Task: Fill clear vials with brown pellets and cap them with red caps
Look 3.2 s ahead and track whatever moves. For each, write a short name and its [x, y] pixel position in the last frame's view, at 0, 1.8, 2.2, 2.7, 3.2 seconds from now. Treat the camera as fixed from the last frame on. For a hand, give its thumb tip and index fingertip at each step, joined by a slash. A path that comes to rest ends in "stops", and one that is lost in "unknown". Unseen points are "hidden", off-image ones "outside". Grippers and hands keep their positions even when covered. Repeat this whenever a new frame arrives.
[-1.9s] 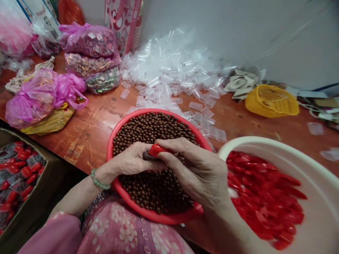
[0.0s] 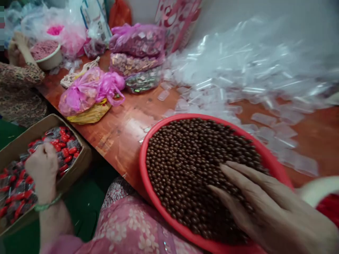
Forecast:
clear plastic vial: hidden hidden [184, 159] [190, 161] [205, 154]
right hand: [220, 192]/[216, 167] [335, 218]/[316, 203] [224, 176]/[225, 162] [217, 151]/[206, 152] [273, 145]/[244, 142]

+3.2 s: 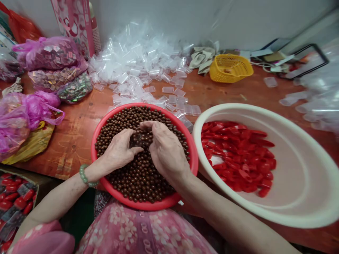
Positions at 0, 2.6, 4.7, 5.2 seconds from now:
clear plastic vial: [138, 140] [127, 149] [124, 151] [125, 157]
red cap: hidden hidden [155, 144] [130, 147]
left hand: [140, 148]/[138, 139] [140, 164]/[140, 146] [131, 159]/[137, 148] [134, 165]/[135, 161]
right hand: [153, 124]/[144, 126] [234, 142]/[232, 139] [147, 146]/[146, 142] [126, 147]/[126, 150]

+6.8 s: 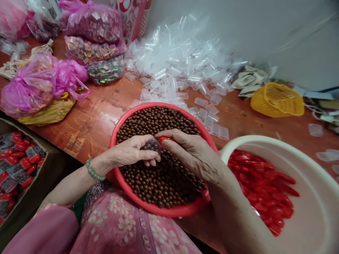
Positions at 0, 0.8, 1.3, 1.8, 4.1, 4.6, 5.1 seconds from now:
clear plastic vial: [152, 146] [156, 144] [160, 146] [168, 140] [86, 126] stops
red cap: [165, 141] [165, 135] [168, 136] [172, 133] hidden [94, 126] [94, 126]
left hand: [165, 157]/[160, 153] [175, 154]/[166, 151] [184, 154]/[177, 150] [191, 149]/[178, 150] [140, 101]/[144, 92] [145, 104]/[146, 101] [151, 109]/[149, 86]
right hand: [162, 142]/[154, 142] [165, 135]/[159, 127] [165, 142]/[162, 125] [157, 150]/[168, 126] unknown

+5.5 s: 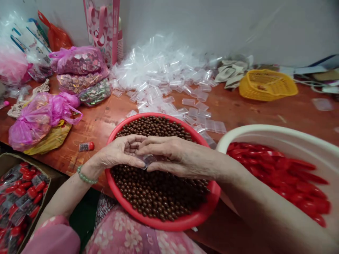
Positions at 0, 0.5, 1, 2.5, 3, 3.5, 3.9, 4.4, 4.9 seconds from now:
clear plastic vial: [148, 160] [166, 152] [154, 151] [153, 153] [155, 154] [150, 154] [150, 154] [145, 148] [140, 153]
red cap: hidden hidden hidden hidden hidden hidden [169, 165] [161, 157] [155, 165]
left hand: [146, 168]/[153, 143] [136, 147]/[138, 136] [145, 146]/[146, 137] [161, 160]/[163, 148] [168, 166]/[166, 148] [154, 176]/[160, 147] [169, 171]/[160, 150] [153, 160]/[158, 149] [153, 163]/[150, 151]
right hand: [146, 168]/[132, 162] [165, 157]/[160, 151] [155, 158]/[151, 154] [200, 161]/[195, 153] unknown

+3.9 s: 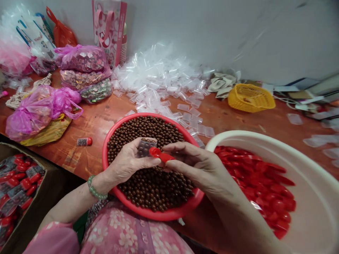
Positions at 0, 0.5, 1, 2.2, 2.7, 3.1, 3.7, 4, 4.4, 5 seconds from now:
clear plastic vial: [147, 147] [143, 140] [138, 146] [146, 152] [148, 153] [147, 152] [146, 149] [146, 150] [150, 150] [152, 154]
red cap: [163, 156] [157, 149] [151, 157] [155, 145] [157, 145] [157, 145] [155, 140] [152, 142] [154, 142] [157, 147]
left hand: [163, 161]/[156, 144] [150, 150]/[154, 142] [149, 154]/[147, 146] [157, 154]/[154, 161] [158, 156]/[155, 162] [159, 156]/[155, 161] [157, 153]/[156, 153] [160, 153]/[157, 154] [163, 153]/[160, 156] [166, 156]/[163, 162]
right hand: [165, 161]/[163, 151] [157, 153]/[155, 152] [152, 166]/[140, 152] [154, 146]/[151, 144] [157, 146]/[152, 144] [159, 146]/[153, 143] [155, 143]/[151, 135] [153, 143]/[151, 136] [144, 162]/[151, 135] [148, 162]/[155, 138]

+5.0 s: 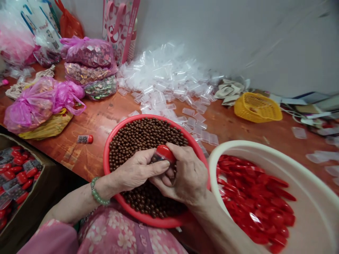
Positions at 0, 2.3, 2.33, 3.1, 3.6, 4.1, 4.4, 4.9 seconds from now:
clear plastic vial: hidden hidden hidden hidden hidden [151, 95] [161, 124] [173, 139]
clear plastic vial: hidden hidden hidden hidden hidden [194, 109] [184, 123] [182, 141]
left hand: [176, 164]/[170, 169] [135, 121]/[139, 109] [133, 123]/[137, 110] [139, 121]/[146, 116] [148, 115]/[148, 108] [160, 104]/[157, 97] [171, 136]/[170, 126] [178, 141]/[178, 139]
right hand: [153, 166]/[164, 143] [189, 127]/[193, 125] unknown

